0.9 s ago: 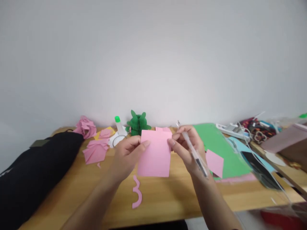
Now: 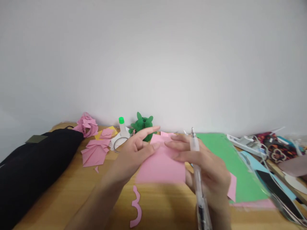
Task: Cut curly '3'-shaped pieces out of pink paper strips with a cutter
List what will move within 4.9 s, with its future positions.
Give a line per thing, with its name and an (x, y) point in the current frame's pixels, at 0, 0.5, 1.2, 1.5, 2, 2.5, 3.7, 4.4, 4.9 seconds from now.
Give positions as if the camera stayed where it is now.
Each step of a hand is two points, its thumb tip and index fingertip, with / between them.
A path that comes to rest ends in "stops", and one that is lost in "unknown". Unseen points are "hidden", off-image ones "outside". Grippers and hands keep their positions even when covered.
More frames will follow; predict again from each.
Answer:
pink paper sheet: (161, 164) (171, 150) (160, 145) (155, 140) (174, 190) (174, 186) (171, 189) stops
clear pen-shaped cutter: (199, 181) (192, 172) (181, 181) (172, 177) (208, 190) (211, 187) (205, 180) (209, 185) (213, 188)
left hand: (161, 143)/(158, 129) (156, 146)/(157, 167) (158, 146)/(156, 163) (156, 144)/(154, 165) (168, 161)/(165, 188) (173, 159)/(166, 177) (171, 159)/(149, 182) (171, 162)/(159, 185) (169, 161)/(159, 183)
right hand: (174, 163)/(175, 163) (177, 146)/(180, 146) (170, 155)/(166, 150) (163, 155)/(157, 148) (175, 161)/(183, 151) (176, 161)/(189, 149) (177, 160)/(188, 147) (177, 161)/(190, 150) (177, 161)/(191, 148)

